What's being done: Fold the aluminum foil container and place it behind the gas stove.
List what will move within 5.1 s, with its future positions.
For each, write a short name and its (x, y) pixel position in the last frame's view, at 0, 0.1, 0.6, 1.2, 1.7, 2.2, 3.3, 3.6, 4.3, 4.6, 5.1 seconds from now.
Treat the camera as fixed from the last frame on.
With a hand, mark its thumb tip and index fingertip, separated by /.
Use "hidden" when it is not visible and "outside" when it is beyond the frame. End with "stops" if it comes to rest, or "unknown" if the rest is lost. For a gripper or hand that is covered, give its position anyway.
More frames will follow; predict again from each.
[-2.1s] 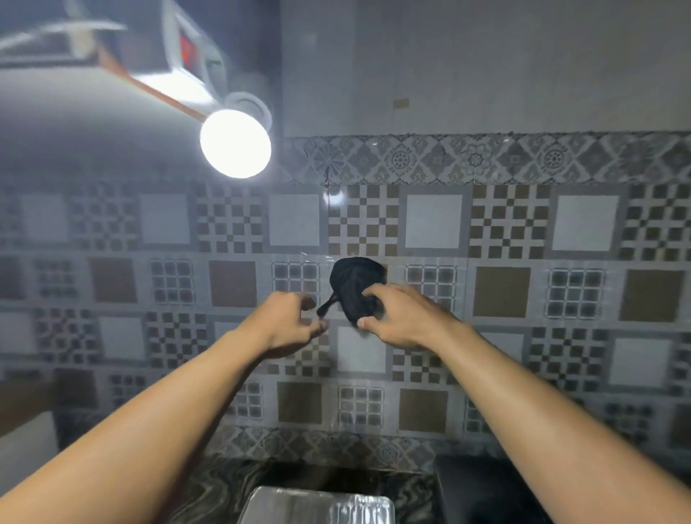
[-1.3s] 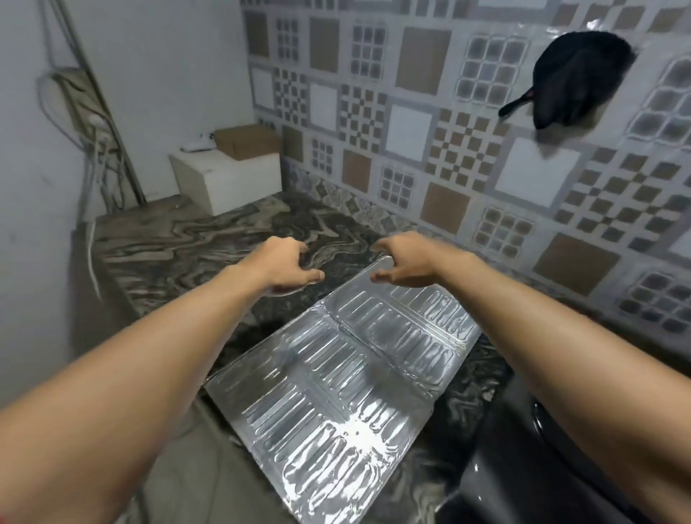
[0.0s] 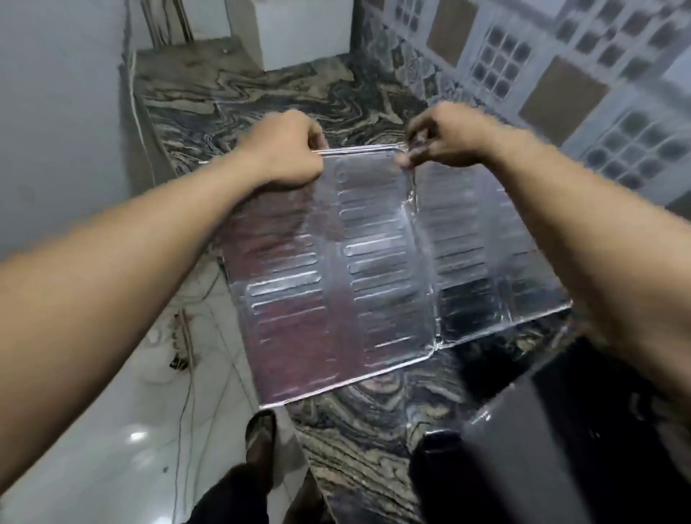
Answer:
folding aluminum foil splash guard: (394, 259) (393, 244) (424, 170) (424, 159) (431, 167) (433, 156) (432, 164) (432, 154) (459, 118) (482, 106) (615, 61)
left hand: (316, 161)/(326, 157) (322, 132)/(334, 129) (340, 54)/(375, 46) (378, 32)/outside (416, 24)/(289, 13) (444, 25)/outside (501, 45)/outside (411, 40)/outside (358, 81)/(411, 19) (375, 62)/outside (492, 14)/outside
right hand: (399, 166)/(407, 152) (418, 143)/(432, 130) (507, 76)/(484, 65) (522, 62)/(467, 31) (526, 65)/(461, 41) (490, 60)/(462, 39) (530, 47)/(476, 31) (525, 51)/(486, 22) (531, 57)/outside (605, 62)/outside outside

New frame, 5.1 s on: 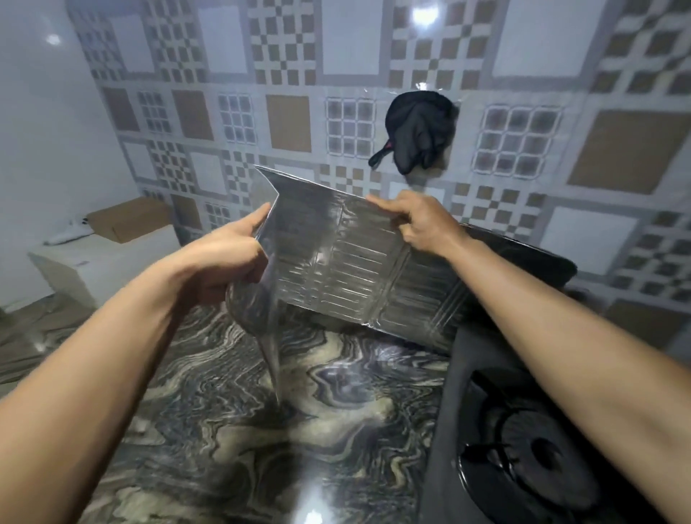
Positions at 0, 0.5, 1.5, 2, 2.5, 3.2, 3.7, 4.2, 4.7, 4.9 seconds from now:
folding aluminum foil splash guard: (340, 259) (332, 247) (343, 237) (399, 282) (415, 285) (523, 285) (529, 291) (568, 302) (550, 302) (539, 302)
left hand: (251, 278)/(295, 203) (249, 266)/(285, 198) (251, 273)/(282, 188) (296, 295)/(333, 235) (355, 299)/(367, 236) (425, 282)/(457, 238) (438, 288)/(467, 263) (488, 307)/(497, 294) (478, 304)/(473, 300) (467, 299)/(459, 292)
right hand: (407, 222)/(368, 193) (400, 213)/(360, 188) (388, 197)/(365, 174) (459, 232)/(430, 220) (451, 243)/(416, 220) (569, 246)/(544, 213) (538, 246)/(523, 226) (580, 267)/(559, 233) (485, 248)/(486, 236) (479, 251)/(482, 234)

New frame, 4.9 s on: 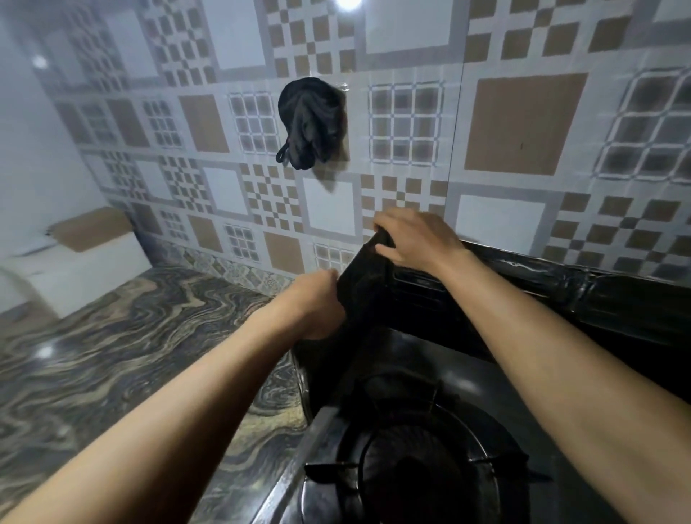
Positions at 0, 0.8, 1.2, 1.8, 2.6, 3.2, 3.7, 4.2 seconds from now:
folding aluminum foil splash guard: (432, 303) (434, 298) (435, 299) (436, 297) (439, 287) (445, 289) stops
left hand: (341, 302)/(341, 294) (315, 313)/(329, 318) (322, 309)/(330, 314) (328, 310)/(345, 308) (351, 272)/(377, 224) (406, 273)/(407, 209) (536, 268)/(451, 254) (534, 262)/(448, 252)
right hand: (374, 248)/(379, 229) (373, 239)/(373, 240) (360, 224)/(383, 243) (367, 276)/(360, 212) (450, 271)/(426, 245) (531, 306)/(526, 264) (596, 293)/outside (611, 303)/outside

